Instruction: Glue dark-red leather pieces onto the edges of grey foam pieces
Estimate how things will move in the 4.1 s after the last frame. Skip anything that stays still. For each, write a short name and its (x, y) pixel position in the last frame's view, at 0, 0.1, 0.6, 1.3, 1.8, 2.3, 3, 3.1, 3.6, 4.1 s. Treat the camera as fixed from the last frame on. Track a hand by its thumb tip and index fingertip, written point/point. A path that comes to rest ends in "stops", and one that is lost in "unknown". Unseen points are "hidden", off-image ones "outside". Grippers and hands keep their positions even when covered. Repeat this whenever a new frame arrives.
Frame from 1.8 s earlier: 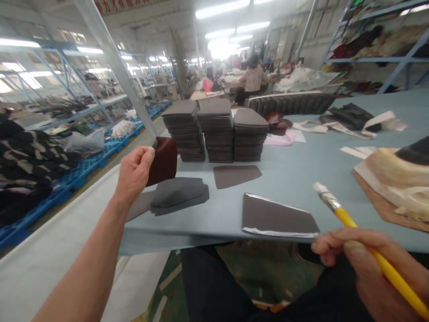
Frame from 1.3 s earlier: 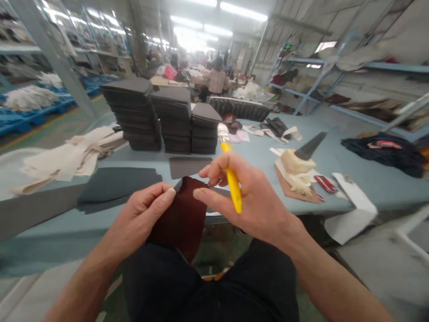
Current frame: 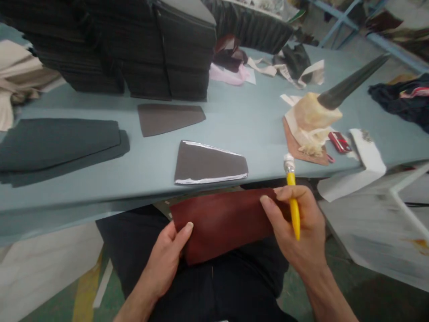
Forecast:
yellow-handled glue brush: (293, 197) (292, 197) (282, 172) (270, 138) (271, 143) (271, 147) (270, 148) (271, 149) (270, 153) (269, 153)
dark-red leather piece: (225, 222) (223, 222) (217, 190) (210, 148) (212, 153) (216, 156) (217, 156) (218, 157) (219, 161) (217, 163)
left hand: (194, 221)/(198, 214) (193, 222)/(194, 218) (180, 187)/(170, 199) (177, 140)/(170, 148) (181, 148)/(174, 153) (187, 151)/(177, 156) (188, 152)/(180, 158) (188, 153)/(180, 159) (190, 157)/(180, 161) (190, 158)/(179, 163)
right hand: (266, 198)/(278, 201) (264, 200)/(276, 203) (254, 181)/(266, 183) (249, 143)/(259, 142) (252, 146)/(264, 143) (254, 147)/(264, 149) (255, 147)/(264, 148) (256, 148)/(266, 148) (255, 152)/(264, 153) (255, 156)/(264, 156)

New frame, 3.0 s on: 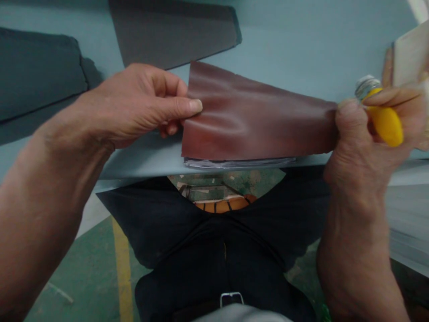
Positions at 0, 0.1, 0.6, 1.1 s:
yellow-handled glue brush: (379, 109) (377, 112) (364, 121) (360, 121)
dark-red leather piece: (253, 120) (255, 121) (254, 129) (249, 132)
left hand: (200, 108)/(186, 120) (201, 110)/(186, 120) (204, 118)/(187, 125) (203, 120)/(186, 128)
right hand: (338, 105)/(355, 110) (340, 108)/(358, 109) (329, 116)/(346, 118) (324, 125)/(341, 126)

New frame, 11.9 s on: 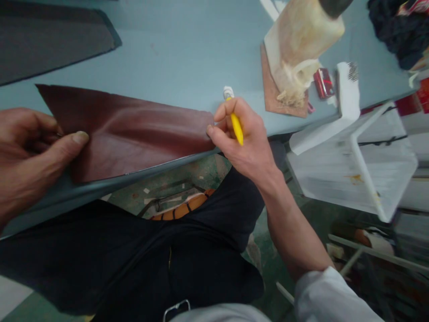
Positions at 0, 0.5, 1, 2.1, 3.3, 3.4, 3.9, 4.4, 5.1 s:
yellow-handled glue brush: (234, 116) (229, 120) (229, 123) (226, 123) (229, 114) (231, 113) (231, 113) (232, 117) (229, 123)
dark-red leather piece: (137, 134) (134, 133) (147, 139) (141, 136) (144, 134) stops
right hand: (209, 130)/(216, 124) (207, 133)/(213, 128) (200, 137)/(212, 132) (201, 136)/(211, 132) (196, 125)/(211, 121) (197, 123)/(212, 119) (197, 125)/(213, 122) (201, 129)/(213, 125) (208, 139)/(213, 131)

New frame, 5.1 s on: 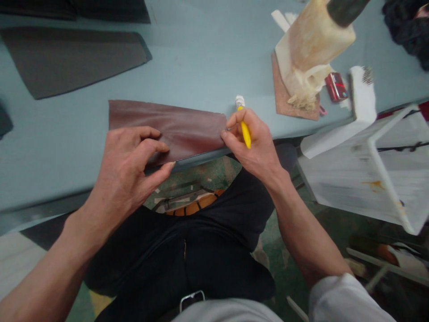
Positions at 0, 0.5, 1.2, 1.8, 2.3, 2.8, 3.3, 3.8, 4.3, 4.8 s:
yellow-handled glue brush: (243, 123) (244, 123) (242, 122) (241, 122) (242, 120) (257, 112) (225, 128) (216, 135) (208, 136) (196, 142)
right hand: (224, 136)/(229, 130) (222, 136)/(229, 130) (222, 137)/(228, 130) (220, 138)/(225, 131) (219, 136)/(224, 129) (228, 133)/(234, 126) (207, 150)/(199, 150) (199, 155)/(193, 158) (191, 161)/(186, 164) (184, 166)/(178, 170)

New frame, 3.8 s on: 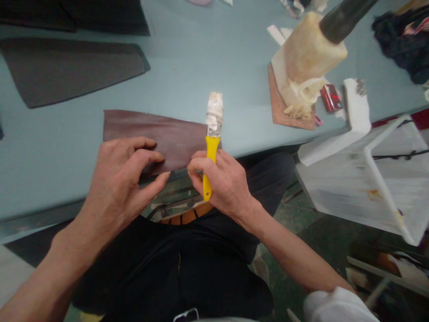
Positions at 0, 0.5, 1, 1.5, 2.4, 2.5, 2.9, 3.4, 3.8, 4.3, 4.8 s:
yellow-handled glue brush: (212, 146) (204, 147) (192, 153) (191, 150) (191, 156) (190, 156) (195, 156) (190, 146) (185, 134) (212, 126) (221, 126)
left hand: (164, 170)/(161, 162) (161, 172)/(164, 164) (165, 175)/(165, 162) (152, 183)/(150, 169) (143, 175)/(144, 158) (150, 169)/(157, 155) (164, 162)/(174, 146) (152, 153)/(149, 126) (152, 153)/(152, 124) (168, 158)/(174, 134) (172, 153)/(172, 126)
right hand: (195, 166)/(188, 168) (186, 171)/(182, 175) (179, 177)/(173, 180) (179, 173)/(176, 179) (177, 173)/(174, 182) (177, 172)/(174, 180) (177, 172)/(175, 179) (173, 162)/(172, 166) (173, 149)/(170, 152) (198, 142)/(193, 142) (208, 140)/(202, 140)

